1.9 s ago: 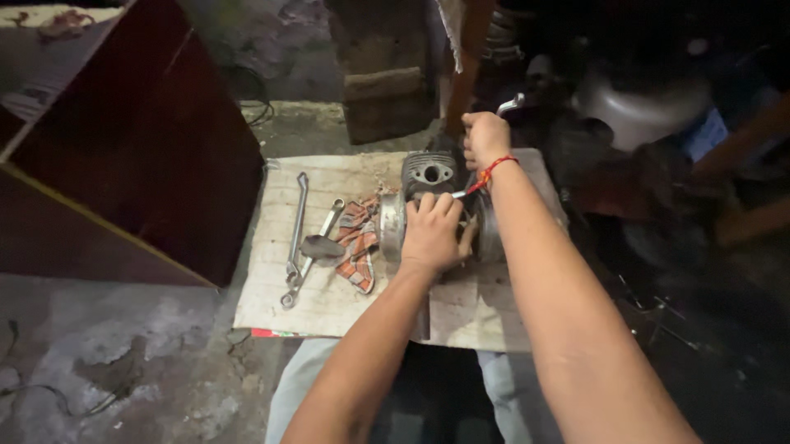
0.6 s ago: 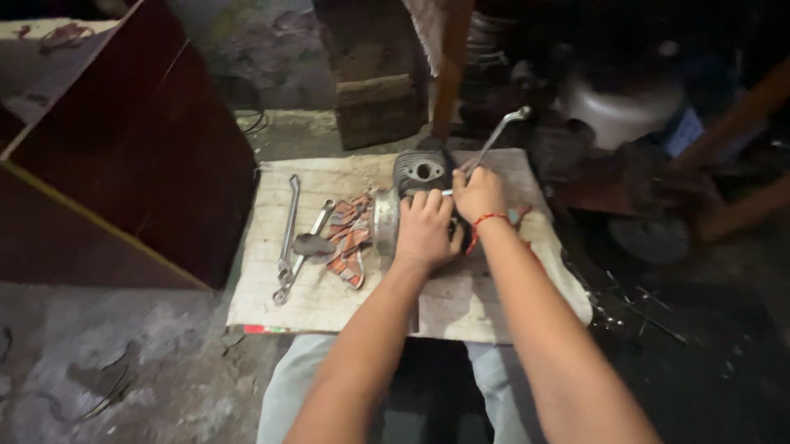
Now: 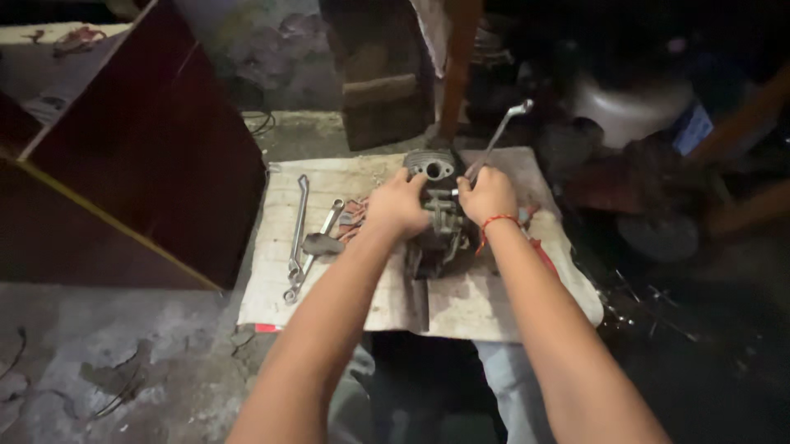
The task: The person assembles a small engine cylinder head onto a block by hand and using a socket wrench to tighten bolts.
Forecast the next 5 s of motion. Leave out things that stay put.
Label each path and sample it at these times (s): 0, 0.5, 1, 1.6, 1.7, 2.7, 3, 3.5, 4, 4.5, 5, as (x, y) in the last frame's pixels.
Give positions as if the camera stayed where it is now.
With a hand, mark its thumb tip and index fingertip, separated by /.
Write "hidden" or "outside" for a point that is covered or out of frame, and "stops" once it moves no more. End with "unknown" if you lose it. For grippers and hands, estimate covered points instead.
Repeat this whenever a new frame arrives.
long silver offset ring wrench: (490, 147) (488, 148) (492, 162) (499, 179) (497, 180) (487, 180) (495, 179) (491, 168) (491, 168) (490, 169) (485, 162)
left hand: (423, 215)/(420, 185) (419, 208)/(419, 182) (420, 205)/(417, 182) (419, 205)/(418, 180) (419, 205)/(418, 181) (426, 223)/(445, 185) (427, 219)/(445, 186) (424, 222)/(445, 186) (468, 229)/(452, 203) (458, 229)/(453, 201) (450, 221)/(451, 201)
right hand: (457, 178)/(468, 178) (464, 174)/(473, 172) (463, 172)/(465, 170) (467, 175)/(468, 174) (467, 177)/(467, 174) (461, 177)/(459, 170) (469, 169)/(469, 168) (495, 124)/(490, 153) (492, 123)/(489, 150) (496, 125)/(492, 149) (490, 117)/(479, 140)

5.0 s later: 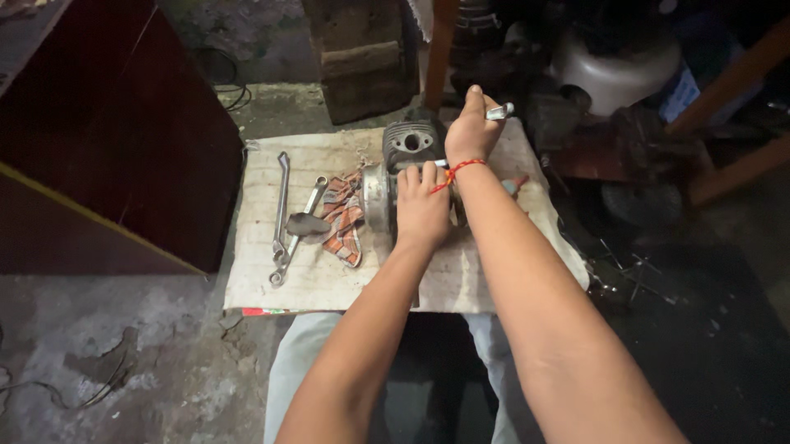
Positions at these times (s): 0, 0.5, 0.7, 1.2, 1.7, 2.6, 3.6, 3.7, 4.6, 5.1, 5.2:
long silver offset ring wrench: (474, 136) (465, 111) (459, 101) (455, 117) (455, 119) (482, 115) (516, 135) (517, 144) (498, 223) hidden hidden
left hand: (438, 200)/(438, 178) (439, 204)/(437, 178) (440, 207)/(439, 181) (442, 205)/(440, 177) (441, 213)/(435, 179) (410, 180)/(404, 168) (409, 182)/(401, 176) stops
right hand: (478, 87)/(467, 113) (462, 60)/(457, 76) (453, 50)/(446, 64) (453, 72)/(452, 82) (442, 147)/(448, 147) (454, 140)/(462, 135) (499, 129)/(492, 130) (521, 122)/(506, 127) (493, 258)/(494, 250) (449, 159)/(447, 152) (439, 175)/(435, 169)

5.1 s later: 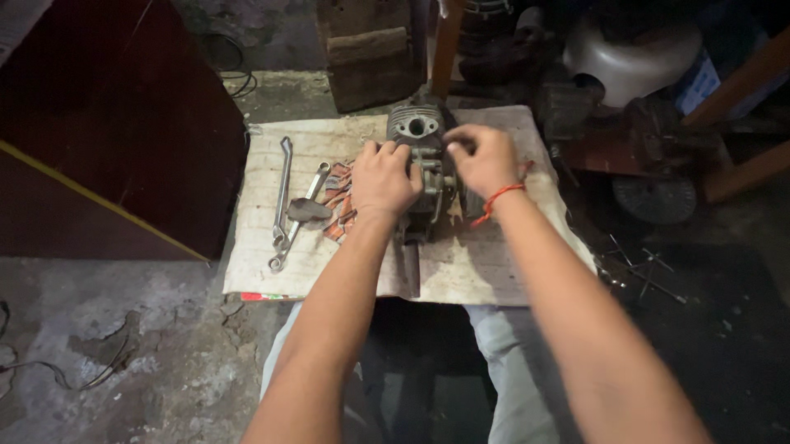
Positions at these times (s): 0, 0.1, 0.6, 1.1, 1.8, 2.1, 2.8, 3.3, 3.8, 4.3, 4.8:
left hand: (416, 166)/(405, 159) (415, 165)/(404, 160) (419, 166)/(410, 161) (418, 167)/(410, 161) (413, 169)/(412, 155) (403, 165)/(408, 142) (405, 166)/(407, 157) (404, 167)/(404, 160) (407, 167)/(402, 157) stops
right hand: (454, 143)/(452, 136) (443, 159)/(440, 154) (448, 169)/(445, 161) (443, 168)/(444, 156) (451, 170)/(449, 160) (447, 171)/(446, 161) (447, 170)/(445, 159) (446, 169)/(449, 160) (451, 165)/(448, 157) (443, 171)/(445, 158) (442, 172)/(445, 162)

